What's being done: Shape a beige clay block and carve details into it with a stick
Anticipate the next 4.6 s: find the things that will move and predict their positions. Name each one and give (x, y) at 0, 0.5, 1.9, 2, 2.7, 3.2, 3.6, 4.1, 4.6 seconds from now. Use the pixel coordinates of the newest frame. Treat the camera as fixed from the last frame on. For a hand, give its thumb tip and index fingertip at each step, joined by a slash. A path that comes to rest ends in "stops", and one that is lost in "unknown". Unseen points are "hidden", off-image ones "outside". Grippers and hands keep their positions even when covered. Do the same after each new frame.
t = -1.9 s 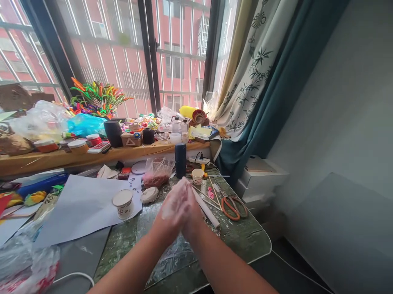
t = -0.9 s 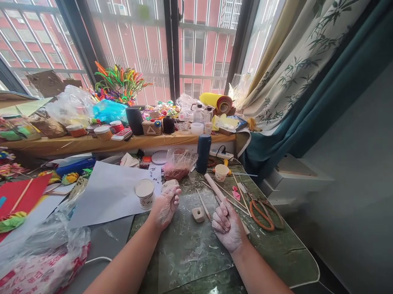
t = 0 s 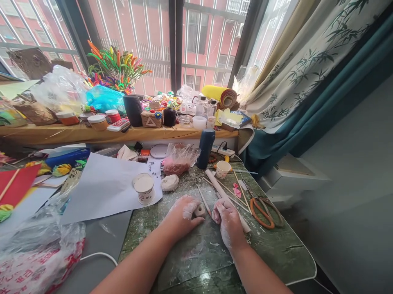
small beige clay block: (200, 210) (188, 192) (194, 203) (199, 211) (186, 200) (202, 223) (204, 224) (200, 217) (184, 193)
pointed carving stick: (204, 200) (204, 200) (204, 200) (204, 200) (204, 200) (204, 200) (203, 194) (200, 195) (205, 188)
left hand: (202, 222)/(205, 208) (192, 199)/(189, 188) (198, 216)/(201, 205) (199, 219)/(201, 209) (188, 206)/(187, 196) (198, 228)/(202, 217) (199, 227)/(204, 216) (198, 228)/(204, 212) (189, 200)/(188, 191)
right hand: (216, 202)/(216, 214) (215, 201)/(215, 212) (210, 205)/(203, 204) (211, 205)/(204, 204) (207, 207)/(201, 204) (208, 206)/(202, 204) (209, 206)/(203, 203) (209, 206)/(203, 203) (214, 202)/(208, 194)

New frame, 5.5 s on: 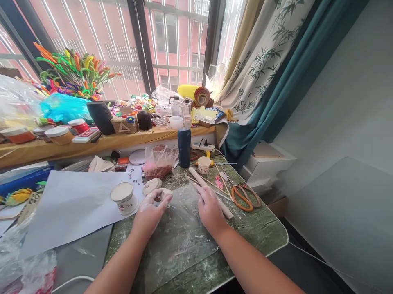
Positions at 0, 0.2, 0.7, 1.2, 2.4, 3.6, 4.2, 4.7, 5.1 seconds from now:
small beige clay block: (165, 194) (163, 190) (169, 196) (185, 209) (189, 243) (180, 228) (181, 212) (174, 202) (158, 216)
pointed carving stick: (192, 182) (194, 184) (196, 183) (199, 181) (201, 183) (199, 186) (196, 183) (193, 185) (193, 184)
left hand: (171, 197)/(168, 193) (157, 187)/(164, 186) (173, 201)/(172, 190) (188, 216)/(191, 204) (185, 251)/(188, 233) (179, 237)/(180, 223) (183, 221)/(182, 212) (178, 206)/(176, 198) (158, 195)/(162, 215)
right hand: (202, 198)/(195, 186) (202, 198)/(195, 189) (204, 195)/(200, 190) (200, 195)/(198, 190) (198, 197)/(197, 196) (198, 197)/(197, 194) (197, 197)/(194, 192) (195, 199)/(193, 193) (195, 200)/(192, 194)

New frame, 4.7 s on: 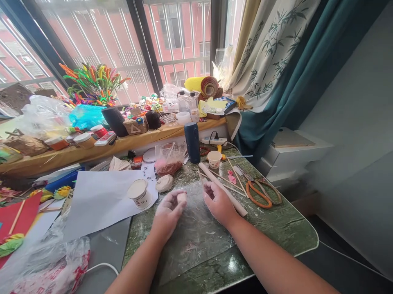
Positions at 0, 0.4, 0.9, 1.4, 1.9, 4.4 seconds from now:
small beige clay block: (182, 198) (166, 210) (170, 211) (161, 208) (162, 210) hidden
pointed carving stick: (201, 180) (201, 179) (200, 180) (198, 192) (189, 201) (189, 201)
left hand: (186, 202)/(184, 194) (165, 191)/(171, 210) (169, 192)/(169, 215) (153, 189)/(166, 205) (161, 195)/(168, 209) (161, 189)/(174, 191)
right hand: (204, 194)/(201, 188) (203, 195)/(201, 189) (204, 194)/(201, 189) (204, 199)/(201, 195) (197, 207)/(193, 201) (202, 212)/(207, 185)

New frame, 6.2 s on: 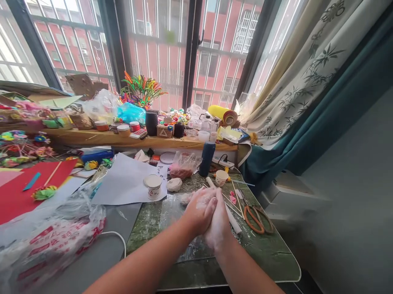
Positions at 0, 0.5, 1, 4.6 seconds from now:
left hand: (217, 200)/(225, 196) (217, 187)/(221, 205) (218, 214)/(220, 209) (181, 183)/(184, 187)

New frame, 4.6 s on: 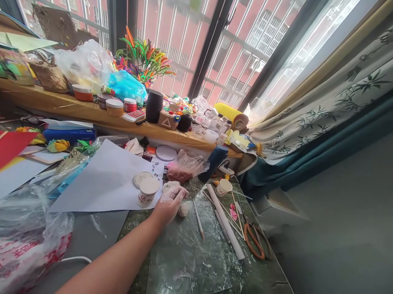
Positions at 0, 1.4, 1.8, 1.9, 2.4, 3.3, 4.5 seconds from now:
small beige clay block: (183, 210) (183, 210) (183, 210) (183, 210) (183, 210) (183, 210) (186, 202)
black smartphone: hidden outside (301, 254) (296, 251) (280, 244) (274, 239) (279, 249)
left hand: (184, 193)/(187, 198) (185, 191)/(184, 194) (187, 191)/(185, 193) (188, 191)/(185, 193) (185, 190)/(182, 192) (186, 193)/(182, 194) (193, 209)/(192, 202)

